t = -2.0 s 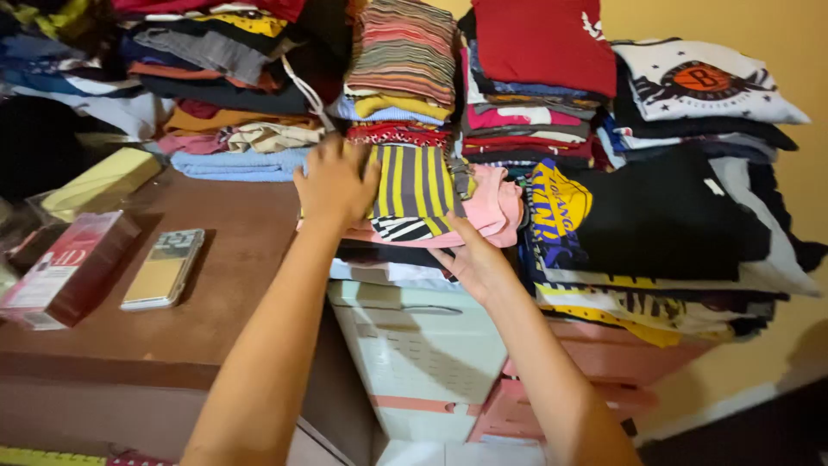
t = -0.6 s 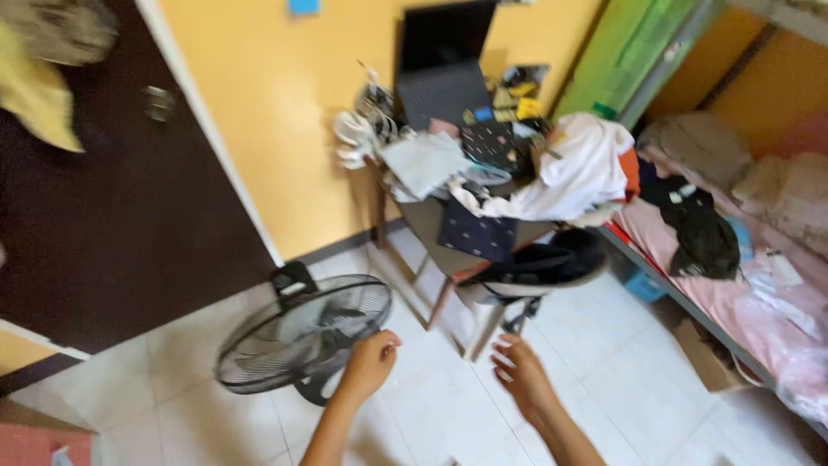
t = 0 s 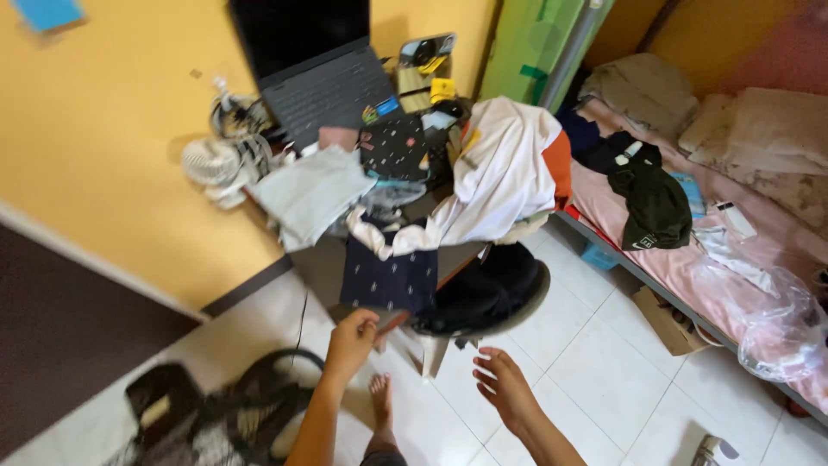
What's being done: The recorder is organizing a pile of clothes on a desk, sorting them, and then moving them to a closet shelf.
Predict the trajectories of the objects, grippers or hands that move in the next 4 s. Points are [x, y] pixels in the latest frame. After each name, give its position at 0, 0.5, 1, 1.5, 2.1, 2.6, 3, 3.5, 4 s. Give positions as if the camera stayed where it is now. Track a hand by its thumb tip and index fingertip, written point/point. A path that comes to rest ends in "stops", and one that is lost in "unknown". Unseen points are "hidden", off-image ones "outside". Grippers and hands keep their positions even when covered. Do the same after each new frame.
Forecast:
white T-shirt with red sleeves: [502, 166] [502, 166] [504, 162] [469, 168] [410, 187] [387, 188] [354, 186] [389, 206] [372, 207]
left hand: [374, 325]/[378, 320] [426, 214]/[429, 207] [536, 163]/[526, 154] [466, 87]/[473, 95] [351, 114]/[347, 95] [319, 90]/[325, 78] [191, 104]/[190, 99] [162, 191]/[163, 171] [167, 116]/[162, 109]
right hand: [490, 360]/[481, 353] [492, 260]/[488, 255] [557, 203]/[551, 201] [512, 149]/[512, 112] [473, 177]/[462, 176] [421, 159]/[422, 166] [499, 145]/[495, 134] [572, 111]/[555, 116] [507, 35]/[497, 40]

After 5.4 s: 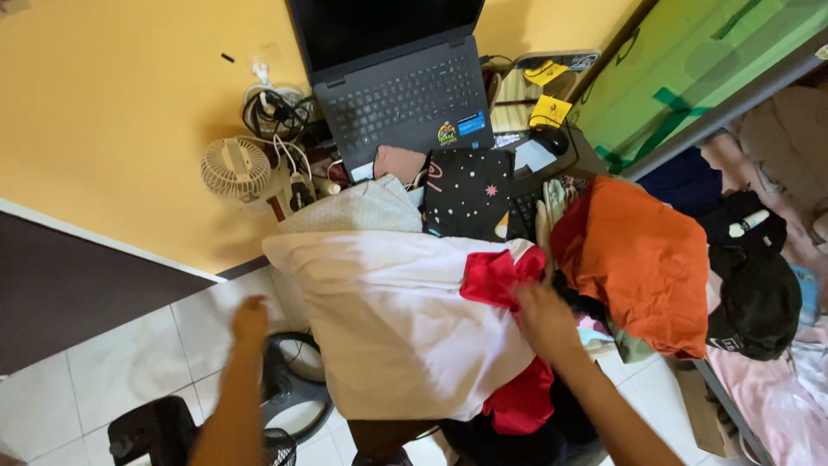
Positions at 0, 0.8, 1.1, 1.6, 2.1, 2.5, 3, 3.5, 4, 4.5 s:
white T-shirt with red sleeves: [408, 324] [402, 319] [407, 310] [404, 283] [402, 275] [402, 277] [406, 281] [442, 295] [441, 296] [476, 297]
left hand: [261, 305]/[268, 299] [322, 357]/[341, 356] [283, 357]/[293, 351] [243, 245]/[250, 244] [295, 251]/[318, 257] [302, 258]/[316, 269] [304, 262]/[282, 250] [367, 279]/[345, 265] [345, 254]/[338, 248] [474, 303]/[482, 284]
right hand: [520, 316]/[518, 293] [510, 407]/[507, 383] [549, 374]/[545, 369] [546, 287]/[547, 271] [481, 308]/[488, 275] [475, 311]/[488, 273] [479, 308]/[482, 268] [489, 330]/[488, 301] [451, 335]/[443, 306] [499, 299]/[498, 271]

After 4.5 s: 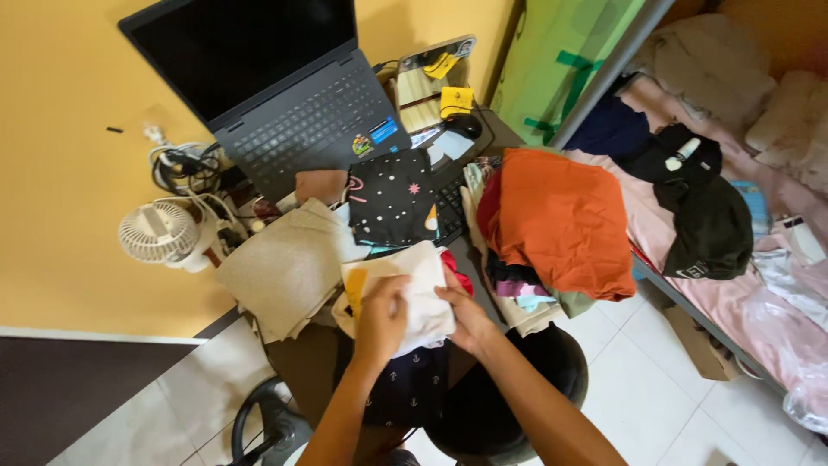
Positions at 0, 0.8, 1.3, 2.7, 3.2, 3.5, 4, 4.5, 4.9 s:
white T-shirt with red sleeves: [404, 295] [430, 294] [407, 314] [392, 356] [378, 316] stops
orange shorts: [564, 220] [564, 220] [564, 220] [564, 220] [564, 220] [561, 225] [572, 221] [467, 244] [397, 279]
left hand: [406, 300]/[409, 281] [426, 288]/[420, 276] [404, 384]/[444, 372] [393, 340]/[377, 308] [488, 274]/[487, 243] [573, 274]/[569, 237] [598, 258]/[579, 221] [440, 238]/[432, 222] [389, 253]/[393, 245]
right hand: [435, 289]/[432, 262] [449, 309]/[451, 287] [462, 303]/[417, 312] [402, 385]/[407, 307] [594, 286]/[611, 274] [620, 255]/[625, 261] [632, 246]/[626, 232] [510, 295]/[504, 286] [506, 256]/[492, 237]

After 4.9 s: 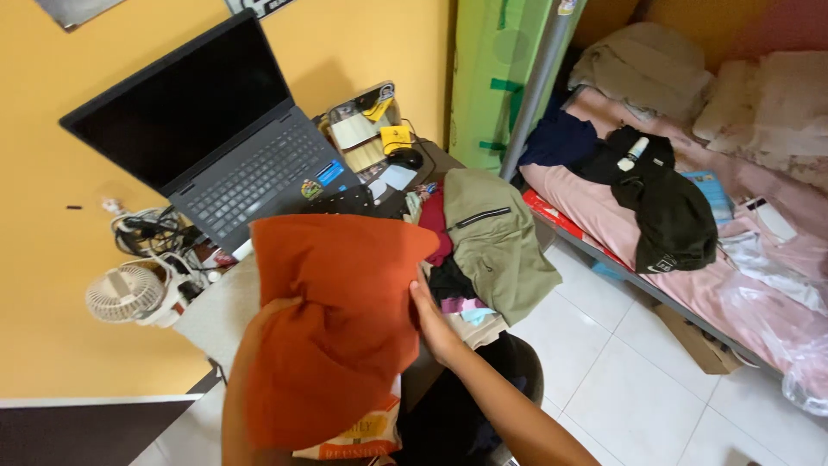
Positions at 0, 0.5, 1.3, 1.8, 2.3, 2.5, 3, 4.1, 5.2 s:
orange shorts: [336, 317] [344, 331] [657, 360] [653, 350] [646, 365] [654, 374] [661, 356] [686, 358] [727, 427]
olive green shorts: [495, 243] [495, 243] [504, 249] [515, 246] [519, 238] [501, 240] [503, 237] [528, 257] [610, 339]
left hand: [307, 295]/[317, 286] [333, 301]/[350, 294] [487, 240]/[455, 234] [483, 227]/[483, 209] [563, 304]/[548, 252] [538, 290]/[529, 261] [466, 218]/[477, 223] [484, 218]/[483, 214] [424, 277]/[453, 251]
right hand: [414, 283]/[410, 266] [418, 317]/[389, 318] [691, 383]/[671, 359] [685, 371]/[658, 349] [666, 378]/[643, 361] [680, 392]/[657, 378] [690, 380]/[661, 359] [717, 387]/[684, 362] [666, 360]/[618, 338]

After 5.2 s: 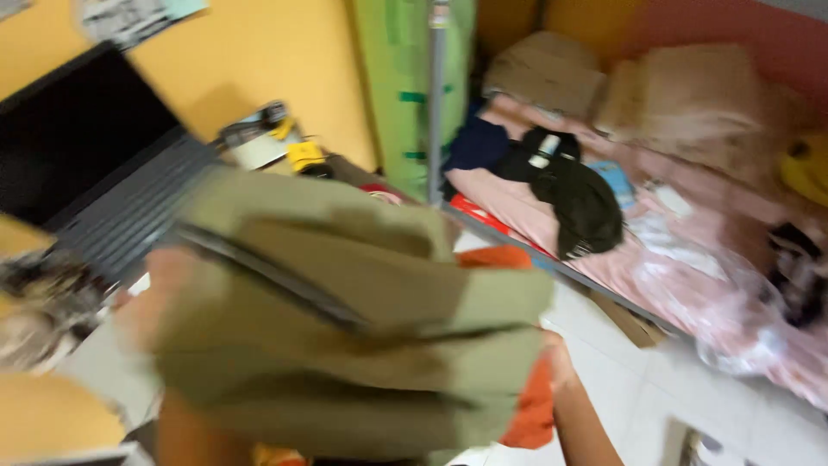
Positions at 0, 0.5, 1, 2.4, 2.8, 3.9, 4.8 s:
orange shorts: [528, 388] [128, 459] outside stops
olive green shorts: [349, 317] outside outside [171, 331] [193, 351] [75, 265] [206, 427]
left hand: [204, 282]/[250, 255] outside outside [94, 311]/[91, 287] [186, 359]/[193, 315] outside outside
right hand: [523, 337]/[484, 323] [260, 382]/[229, 398] [124, 327]/[148, 270] [262, 276]/[249, 261] [187, 279]/[152, 260] [213, 138]/[186, 109] [312, 370]/[307, 346]

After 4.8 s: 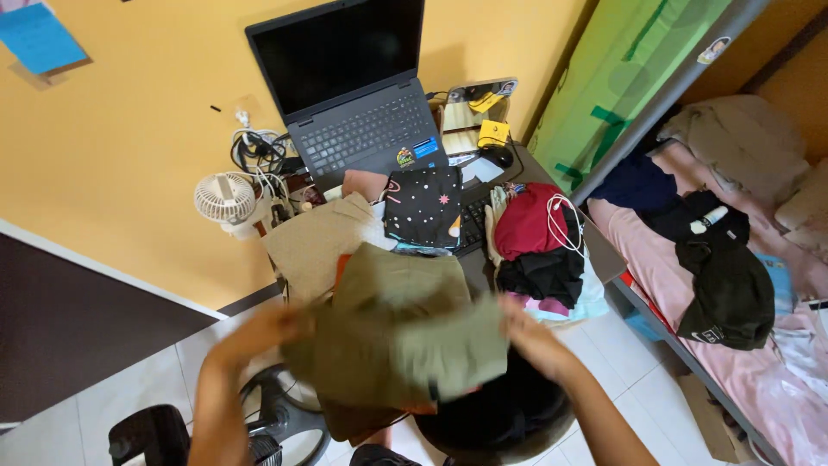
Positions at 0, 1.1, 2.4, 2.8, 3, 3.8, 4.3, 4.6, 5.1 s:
orange shorts: [388, 412] [388, 412] [433, 374] [403, 342] [397, 279] [438, 258] [424, 263] stops
olive green shorts: [395, 330] [391, 320] [387, 309] [370, 283] [354, 207] [392, 205] [395, 212] stops
maroon garment: [533, 220] [533, 220] [533, 220] [533, 220] [533, 220] [533, 220] [544, 213] [514, 193] [524, 267]
left hand: [309, 327]/[304, 328] [315, 320]/[286, 304] [421, 383]/[400, 317] [334, 335]/[321, 301] [316, 261]/[308, 226] [413, 251]/[411, 195] [538, 226]/[517, 206] [512, 192]/[506, 179] [520, 232]/[523, 242]
right hand: [500, 326]/[491, 302] [464, 337]/[478, 334] [438, 327]/[417, 326] [407, 293]/[379, 291] [417, 226]/[388, 223] [483, 266]/[478, 260] [597, 329]/[586, 318] [596, 330]/[585, 319] [568, 260]/[573, 231]

